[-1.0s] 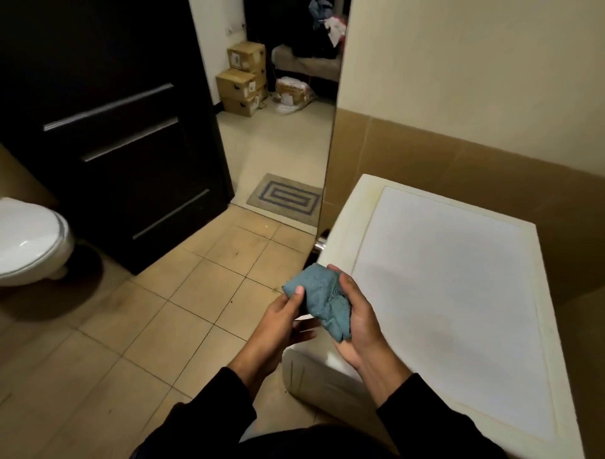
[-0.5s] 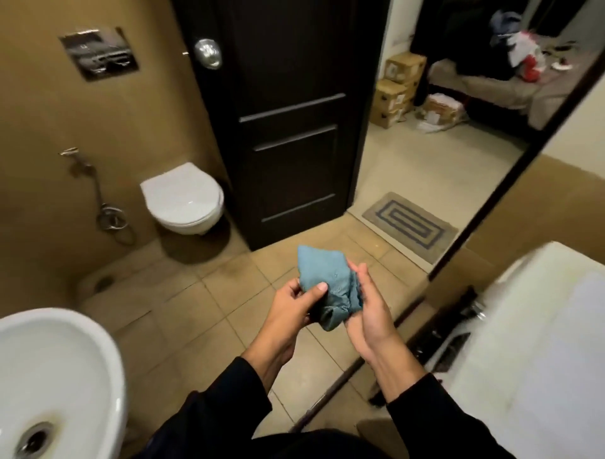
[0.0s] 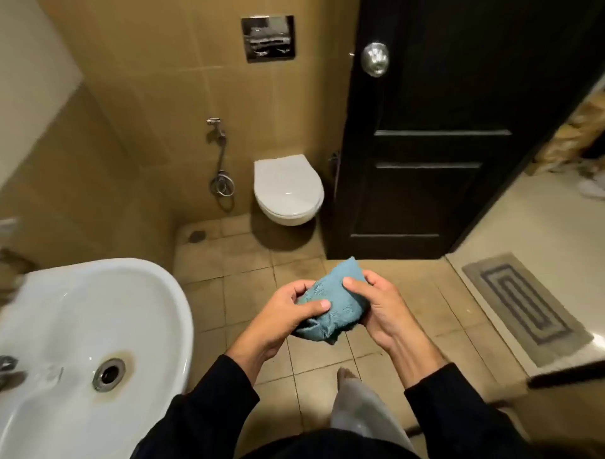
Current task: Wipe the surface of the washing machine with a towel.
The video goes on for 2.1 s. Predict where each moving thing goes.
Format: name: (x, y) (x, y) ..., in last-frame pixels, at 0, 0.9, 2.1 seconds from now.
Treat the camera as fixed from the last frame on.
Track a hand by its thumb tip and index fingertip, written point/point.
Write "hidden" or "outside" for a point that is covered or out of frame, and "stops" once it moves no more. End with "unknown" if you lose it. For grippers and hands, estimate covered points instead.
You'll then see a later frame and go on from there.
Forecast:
blue-green cloth towel: (333, 302) (185, 205) outside
left hand: (331, 306)/(327, 292) (162, 215)/(165, 212) outside
right hand: (339, 282)/(340, 277) (187, 188)/(189, 183) (18, 207)/outside

